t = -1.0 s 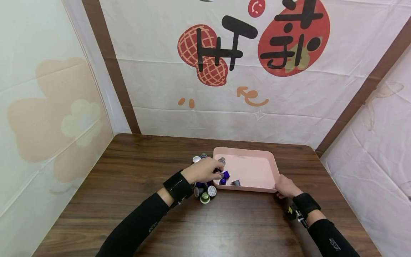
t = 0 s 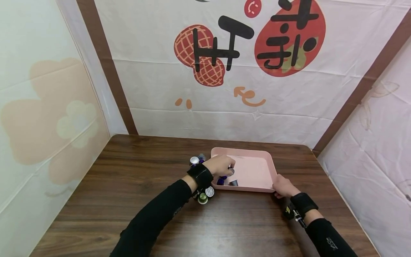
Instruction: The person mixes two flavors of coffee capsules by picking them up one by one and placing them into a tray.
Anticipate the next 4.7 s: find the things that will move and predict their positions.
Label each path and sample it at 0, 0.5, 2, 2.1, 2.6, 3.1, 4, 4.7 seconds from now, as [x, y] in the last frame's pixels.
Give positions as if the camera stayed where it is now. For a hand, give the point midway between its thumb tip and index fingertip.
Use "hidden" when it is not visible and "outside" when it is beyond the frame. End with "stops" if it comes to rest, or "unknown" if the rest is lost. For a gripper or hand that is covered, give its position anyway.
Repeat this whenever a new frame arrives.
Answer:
silver-lidded coffee capsule: [231, 171] [230, 182] stops
shiny green coffee capsule: [189, 181] [189, 181] [189, 181] [189, 181] [189, 182] [187, 178] [195, 166] [212, 166]
left hand: [223, 171] [222, 170] [183, 181] [183, 182] [183, 184] [180, 180] [188, 168] [204, 169]

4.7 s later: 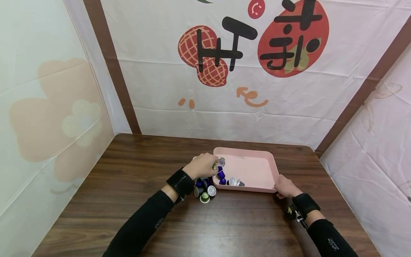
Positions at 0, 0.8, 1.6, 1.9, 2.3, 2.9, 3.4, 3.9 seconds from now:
shiny green coffee capsule: [215, 166] [229, 169] [226, 167] stops
left hand: [206, 169] [221, 172] [202, 172] [193, 178] [190, 184] [186, 186] stops

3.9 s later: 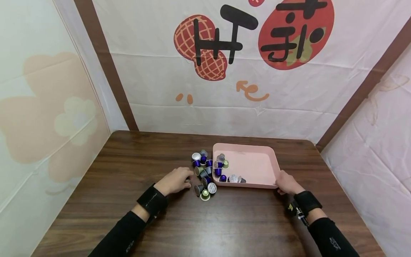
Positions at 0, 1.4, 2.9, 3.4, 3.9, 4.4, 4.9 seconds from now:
gray coffee capsule: [188, 181] [225, 165] [226, 172] stops
left hand: [183, 183] [218, 168] [197, 175] [191, 190] [191, 191] [188, 192] [192, 184]

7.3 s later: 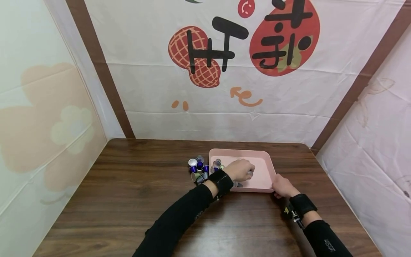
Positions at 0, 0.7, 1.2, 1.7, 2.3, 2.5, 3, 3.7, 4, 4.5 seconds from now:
gray coffee capsule: [250, 173] [252, 185] stops
gray foil-lidded coffee capsule: [193, 163] [193, 163] [193, 163] [192, 162] [192, 161] [193, 162] [189, 165] [193, 161] [199, 161] [213, 162]
left hand: [242, 175] [246, 174] [220, 165] [192, 159] [186, 161] [185, 162] [181, 165] [186, 161] [192, 161] [208, 163]

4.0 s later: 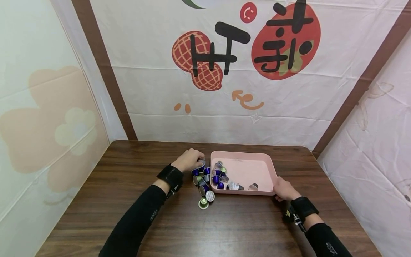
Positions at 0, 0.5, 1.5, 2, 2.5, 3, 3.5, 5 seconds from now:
gray foil-lidded coffee capsule: [201, 163] [214, 164] [243, 174] [250, 178] [247, 187] stops
pale green coffee capsule: [202, 161] [202, 161] [202, 161] [202, 161] [202, 161] [202, 161] [202, 161] [192, 160]
left hand: [194, 163] [210, 165] [236, 175] [242, 177] [240, 172] [212, 159] [194, 158] [186, 160]

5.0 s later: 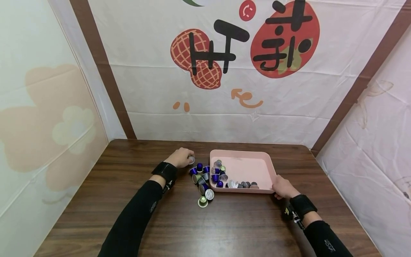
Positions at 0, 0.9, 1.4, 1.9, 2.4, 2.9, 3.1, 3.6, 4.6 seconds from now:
pale green coffee capsule: [191, 159] [208, 152] [217, 153] [223, 154] [226, 157] [231, 158] stops
left hand: [186, 158] [203, 153] [212, 154] [218, 156] [220, 156] [216, 153] [206, 155] [190, 166] [185, 175]

